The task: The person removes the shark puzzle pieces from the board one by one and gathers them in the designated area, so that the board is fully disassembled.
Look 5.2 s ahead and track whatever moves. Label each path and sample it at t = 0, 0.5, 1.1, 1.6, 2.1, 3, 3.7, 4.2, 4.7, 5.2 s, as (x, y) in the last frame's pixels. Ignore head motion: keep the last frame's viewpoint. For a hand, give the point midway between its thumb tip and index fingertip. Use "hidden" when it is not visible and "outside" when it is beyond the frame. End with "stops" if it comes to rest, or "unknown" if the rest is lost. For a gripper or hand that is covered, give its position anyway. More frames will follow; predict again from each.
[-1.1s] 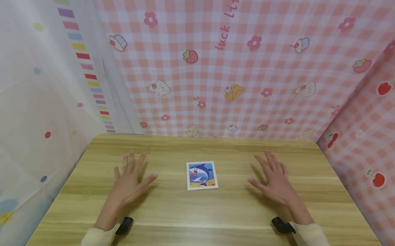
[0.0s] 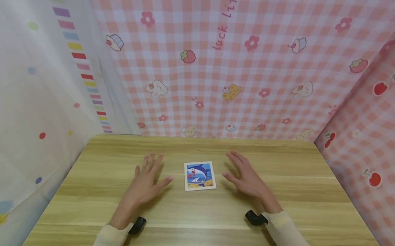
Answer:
light blue corner puzzle piece with shark fin: (207, 167) (207, 167) (207, 167) (207, 167) (207, 167) (207, 167) (208, 168) (209, 167) (220, 165) (235, 160)
right hand: (222, 161) (214, 164) (209, 166) (208, 164) (208, 166) (209, 167) (209, 166) (210, 164) (219, 161) (235, 157)

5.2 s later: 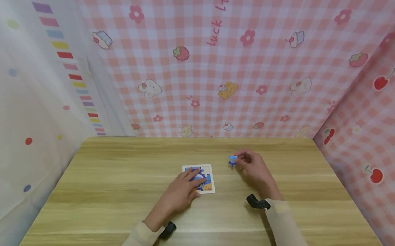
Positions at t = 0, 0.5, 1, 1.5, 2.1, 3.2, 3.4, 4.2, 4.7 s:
light blue corner puzzle piece with shark fin: (233, 161) (251, 160) (270, 163) (271, 164) (270, 163) hidden hidden (271, 164) (271, 164)
right hand: (233, 157) (250, 156) (267, 157) (268, 159) (268, 160) (252, 153) (247, 153) (220, 159) (208, 167)

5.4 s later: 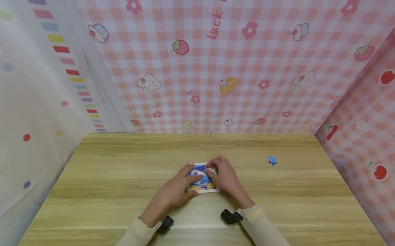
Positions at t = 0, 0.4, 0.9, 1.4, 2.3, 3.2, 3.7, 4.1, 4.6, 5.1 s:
dark blue puzzle piece with shark head: (201, 168) (201, 169) (204, 167) (218, 162) (246, 157) (262, 159) stops
right hand: (205, 167) (204, 167) (207, 165) (220, 160) (248, 154) (262, 155) (261, 155) (261, 155) (255, 150) (233, 152)

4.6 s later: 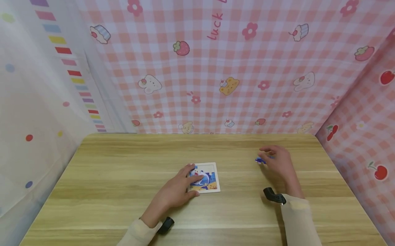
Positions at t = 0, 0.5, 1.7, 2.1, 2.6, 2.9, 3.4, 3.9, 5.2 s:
blue and white corner puzzle piece with shark snout: (195, 169) (195, 169) (195, 169) (195, 169) (195, 169) (193, 169) (194, 170) (209, 166) (247, 159)
right hand: (256, 150) (234, 152) (198, 168) (195, 170) (195, 169) (195, 169) (195, 165) (210, 161) (245, 154)

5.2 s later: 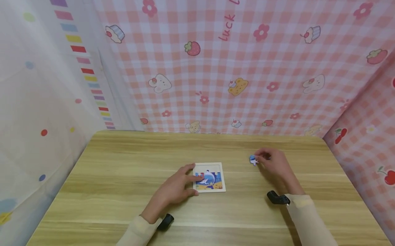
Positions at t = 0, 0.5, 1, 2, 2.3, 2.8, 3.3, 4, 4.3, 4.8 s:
blue edge puzzle piece with shark body: (217, 176) (217, 176) (217, 176) (217, 176) (217, 176) (217, 176) (217, 177) (217, 177) (218, 175) (228, 172)
right hand: (252, 155) (253, 156) (252, 155) (231, 160) (223, 166) (217, 172) (217, 173) (217, 172) (219, 171) (230, 168)

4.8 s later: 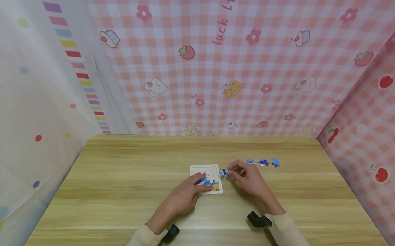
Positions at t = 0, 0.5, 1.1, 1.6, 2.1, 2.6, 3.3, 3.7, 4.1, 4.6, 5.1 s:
blue edge puzzle piece with shark body: (225, 174) (240, 170) (263, 172) (278, 174) stops
right hand: (226, 169) (242, 166) (263, 167) (277, 169) (277, 168) (277, 168) (269, 167) (252, 167) (233, 168) (215, 171) (207, 174)

